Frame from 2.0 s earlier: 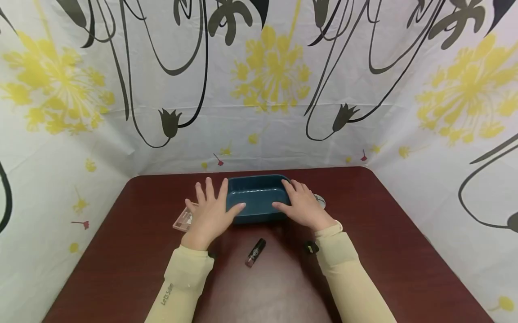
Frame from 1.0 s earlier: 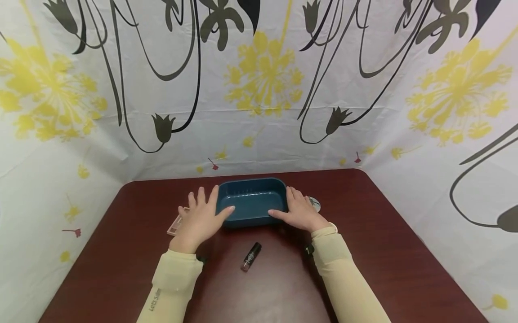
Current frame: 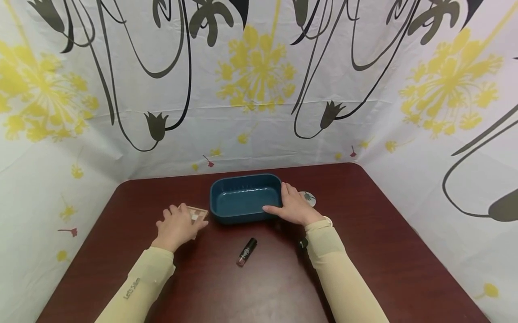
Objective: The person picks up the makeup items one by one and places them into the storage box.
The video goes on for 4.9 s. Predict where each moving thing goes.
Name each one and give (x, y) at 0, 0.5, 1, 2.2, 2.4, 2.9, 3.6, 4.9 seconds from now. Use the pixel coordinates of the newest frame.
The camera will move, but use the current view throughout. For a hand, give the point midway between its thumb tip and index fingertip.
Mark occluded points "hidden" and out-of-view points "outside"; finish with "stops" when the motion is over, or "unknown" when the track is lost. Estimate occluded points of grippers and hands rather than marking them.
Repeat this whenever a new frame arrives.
square eyeshadow palette: (193, 218) (193, 218) (191, 219) (190, 211) (194, 206) (202, 199) (217, 198) (238, 195)
left hand: (200, 216) (197, 219) (196, 221) (197, 212) (200, 207) (207, 200) (221, 198) (245, 198)

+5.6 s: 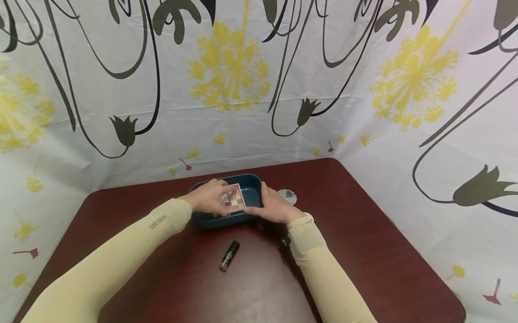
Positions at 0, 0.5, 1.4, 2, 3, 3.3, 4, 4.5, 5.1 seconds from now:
square eyeshadow palette: (231, 199) (239, 199) (248, 200) (247, 199) (241, 200) stops
left hand: (238, 200) (248, 202) (255, 203) (255, 201) (234, 191) (222, 195) (206, 204) stops

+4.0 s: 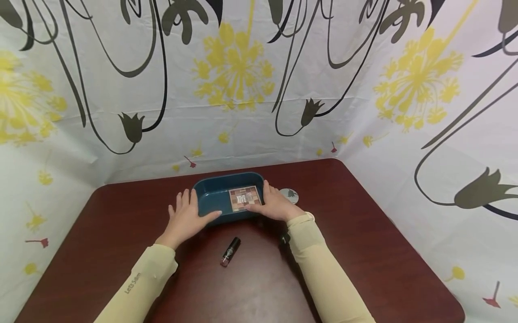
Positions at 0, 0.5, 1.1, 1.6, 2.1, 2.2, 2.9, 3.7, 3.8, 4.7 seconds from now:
black and pink lipstick tube: (231, 251) (231, 251) (231, 251) (231, 251) (231, 251) (231, 251) (231, 251) (233, 255) (232, 257) (237, 234)

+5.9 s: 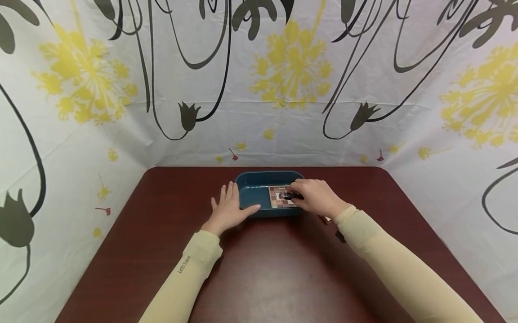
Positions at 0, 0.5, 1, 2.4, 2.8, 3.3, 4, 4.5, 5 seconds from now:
right hand: (295, 198) (292, 201) (294, 203) (293, 204) (291, 202) (292, 196) (296, 195) (300, 202) (310, 202)

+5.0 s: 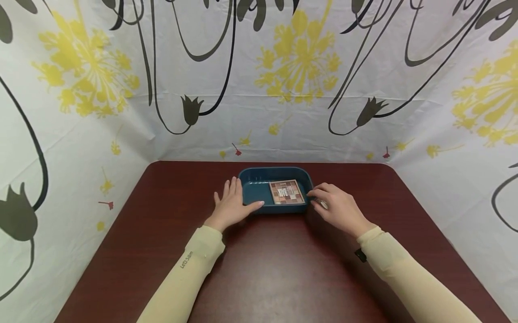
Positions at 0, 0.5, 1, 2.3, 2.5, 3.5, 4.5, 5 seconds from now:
small round mirror: (331, 199) (331, 199) (331, 199) (331, 196) (330, 197) (333, 196) (329, 189) (323, 187)
right hand: (315, 200) (326, 200) (334, 199) (332, 199) (331, 198) (334, 196) (330, 190) (325, 187)

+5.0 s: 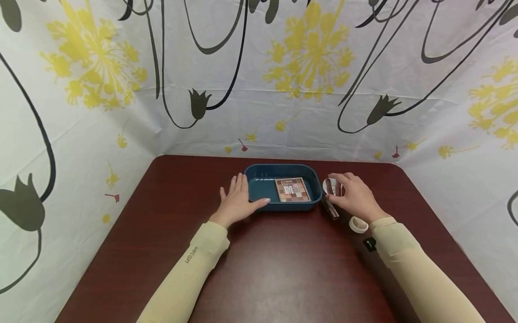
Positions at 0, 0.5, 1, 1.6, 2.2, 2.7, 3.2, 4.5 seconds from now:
small round mirror: (332, 187) (327, 185) (318, 185) (309, 185) (298, 185) (281, 184) (268, 187) (257, 188)
right hand: (333, 186) (329, 184) (320, 183) (309, 184) (299, 184) (282, 183) (268, 186) (258, 188)

